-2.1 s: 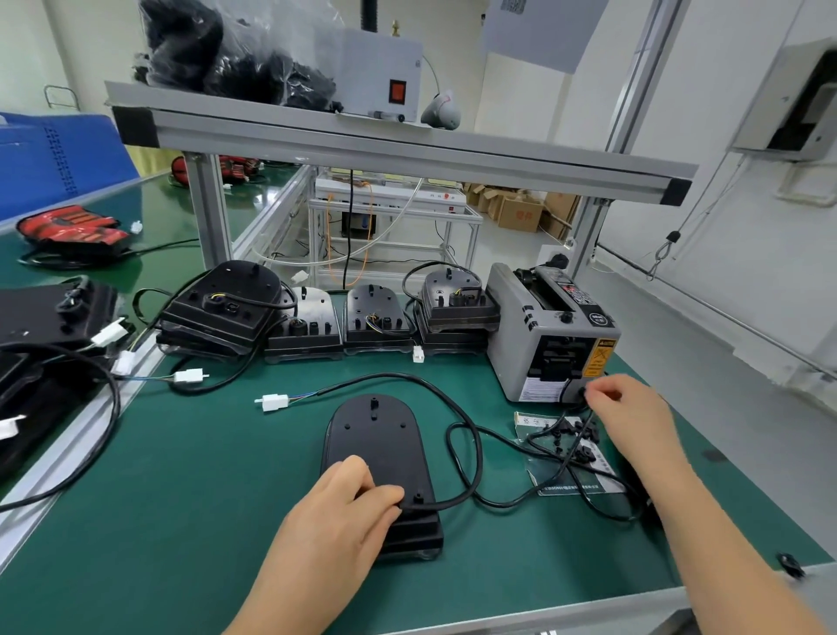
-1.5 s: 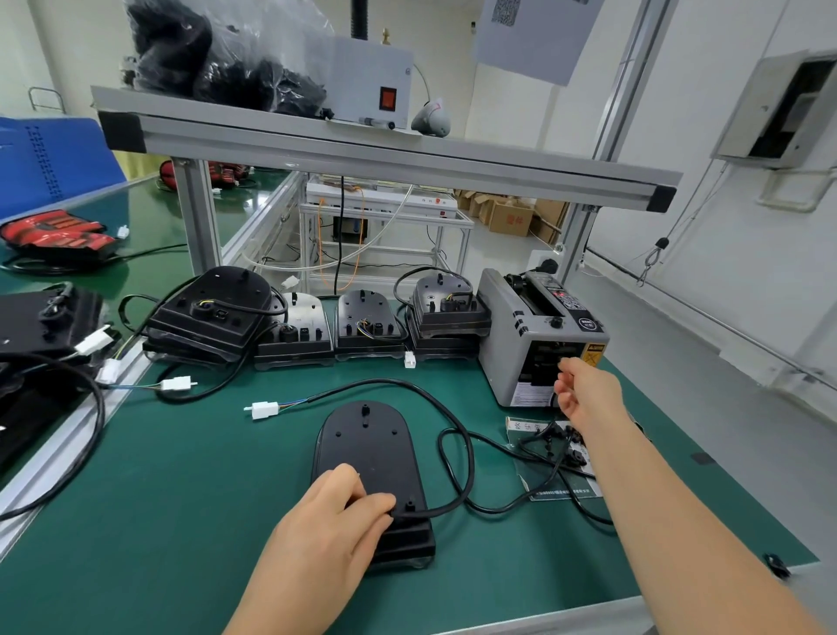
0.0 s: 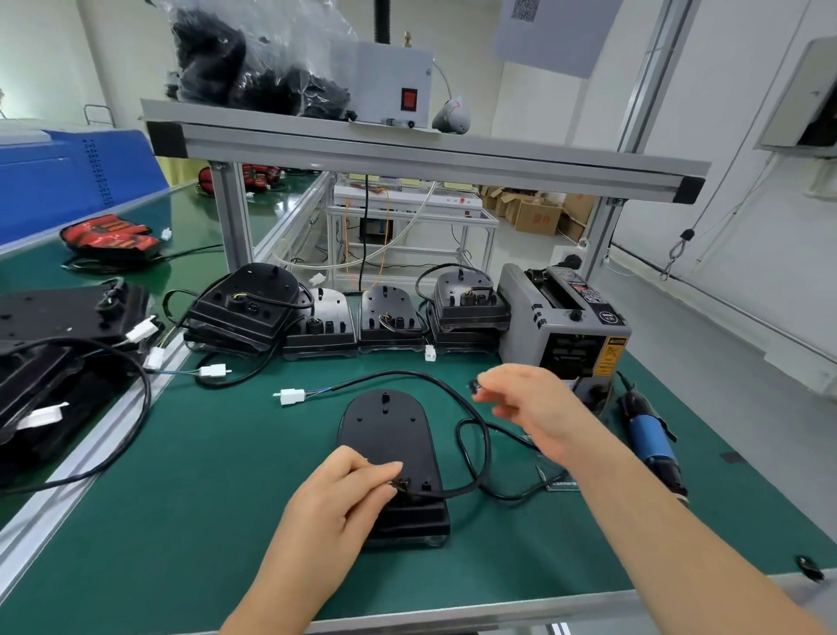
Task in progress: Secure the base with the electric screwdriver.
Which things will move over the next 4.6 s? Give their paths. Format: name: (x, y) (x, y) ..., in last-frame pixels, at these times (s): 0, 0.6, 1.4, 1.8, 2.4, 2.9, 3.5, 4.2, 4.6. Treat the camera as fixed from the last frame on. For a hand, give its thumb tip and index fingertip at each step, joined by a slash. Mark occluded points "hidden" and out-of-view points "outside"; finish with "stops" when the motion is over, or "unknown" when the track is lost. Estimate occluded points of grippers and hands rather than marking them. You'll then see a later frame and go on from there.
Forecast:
small piece of black tape: (475, 386) (364, 445) (362, 447) (360, 452) (364, 452) hidden hidden hidden hidden
left hand: (387, 487)/(403, 466) (339, 454)/(348, 430) (341, 458)/(348, 432) (339, 459)/(344, 433) (320, 496)/(358, 452) (315, 514)/(359, 455) (310, 517)/(366, 459) (313, 484)/(360, 422) (309, 511)/(358, 451)
right hand: (477, 378)/(477, 385) (364, 443)/(388, 449) (360, 447)/(374, 456) (357, 447)/(368, 451) (364, 434)/(360, 432) (397, 445)/(375, 432) stops

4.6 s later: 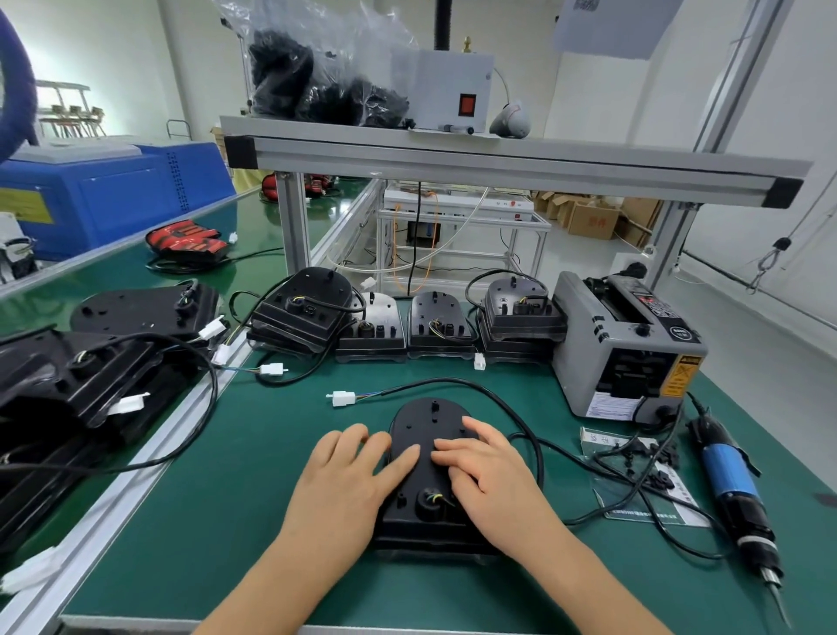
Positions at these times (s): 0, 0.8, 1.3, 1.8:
left hand: (358, 515)/(408, 460) (347, 499)/(400, 452) (376, 389)/(379, 368) (386, 433)/(379, 429)
right hand: (451, 460)/(426, 445) (449, 460)/(424, 445) (449, 458)/(424, 445) (451, 536)/(455, 506)

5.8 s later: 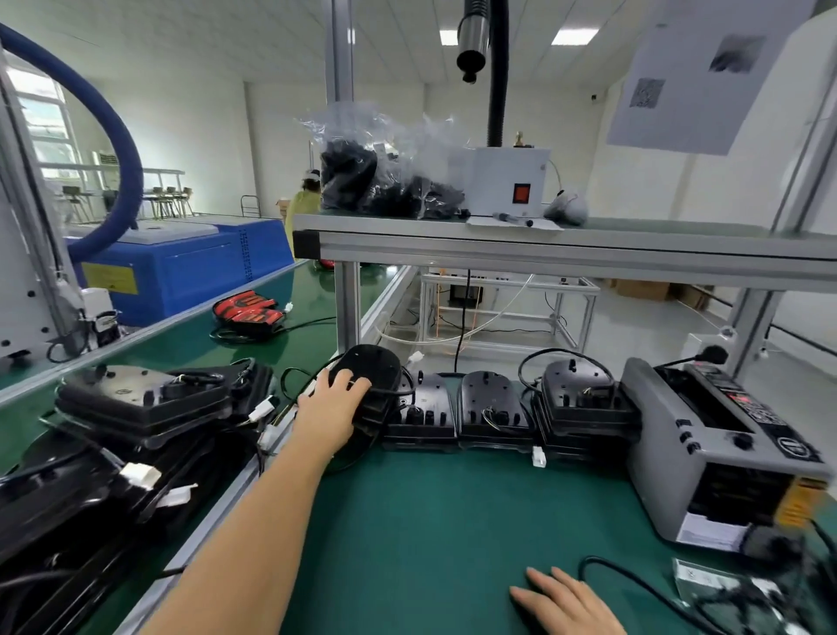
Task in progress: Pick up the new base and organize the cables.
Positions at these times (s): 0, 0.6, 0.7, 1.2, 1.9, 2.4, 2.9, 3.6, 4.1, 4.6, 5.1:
black plastic base with cable: (356, 399) (468, 492) (483, 550) outside outside outside outside outside stops
left hand: (343, 419)/(361, 380) (472, 557)/(469, 484) (492, 613)/(490, 533) outside/(521, 604) outside outside outside stops
right hand: (478, 611)/(539, 606) (544, 604)/(538, 568) (551, 598)/(537, 567) (561, 618)/(544, 573) outside/(523, 620) outside/(538, 629) outside (775, 628)/(776, 622) (787, 623)/outside (799, 630)/(783, 627) (777, 627)/(789, 634)

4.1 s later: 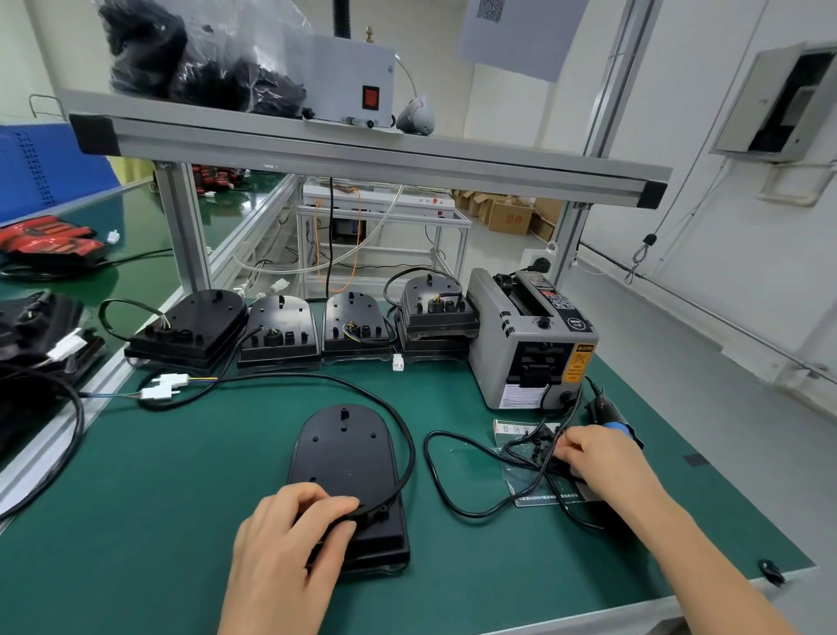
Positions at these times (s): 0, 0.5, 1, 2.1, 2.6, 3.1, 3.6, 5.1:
small black cable clamp: hidden hidden (555, 454) (471, 471) (375, 496) (376, 501) (375, 508) (352, 502)
left hand: (351, 527)/(358, 502) (352, 528)/(360, 501) (350, 527)/(360, 505) (357, 521)/(358, 509) (363, 498)/(369, 498) (363, 505)/(364, 512) (359, 521)/(362, 528) (365, 518)/(358, 511)
right hand: (562, 446)/(559, 457) (568, 449)/(560, 450) (556, 450)/(562, 453) (477, 484)/(468, 475) (372, 511)/(367, 492) (376, 515)/(375, 513) (374, 521)/(379, 517) (342, 493)/(357, 500)

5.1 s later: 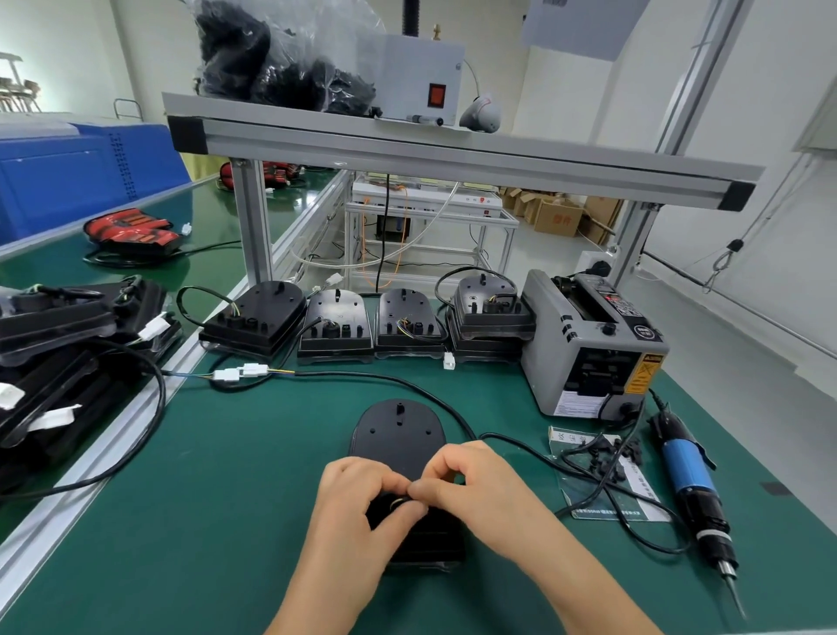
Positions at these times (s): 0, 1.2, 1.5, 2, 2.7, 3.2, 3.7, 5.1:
left hand: (423, 513)/(419, 506) (409, 514)/(413, 512) (421, 513)/(419, 523) (423, 512)/(421, 521) (424, 512)/(422, 514) (422, 510)/(423, 517) (424, 507)/(426, 511) (418, 507)/(419, 525)
right hand: (404, 486)/(418, 495) (415, 483)/(423, 505) (412, 490)/(418, 517) (488, 437)/(488, 445) (592, 455)/(598, 464) (528, 439)/(533, 446) (430, 488)/(427, 486) (420, 509)/(430, 504)

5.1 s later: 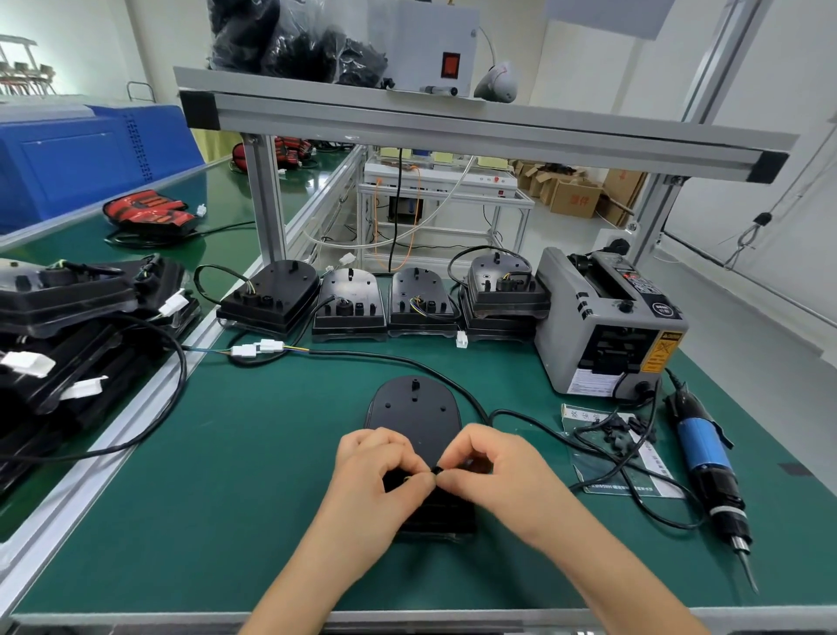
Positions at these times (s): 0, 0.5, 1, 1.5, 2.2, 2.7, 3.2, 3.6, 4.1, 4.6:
left hand: (430, 477)/(432, 493) (430, 483)/(433, 492) (415, 484)/(427, 482) (417, 491)/(426, 493) (426, 481)/(419, 488) (427, 480)/(422, 487) (425, 485)/(425, 493) (424, 485)/(429, 484) (430, 496)/(435, 490) (432, 493)/(441, 478)
right hand: (433, 478)/(442, 473) (431, 480)/(433, 476) (434, 473)/(435, 474) (431, 480)/(430, 475) (424, 480)/(426, 471) (424, 477)/(426, 473) (447, 478)/(439, 476) (441, 497)/(437, 478) stops

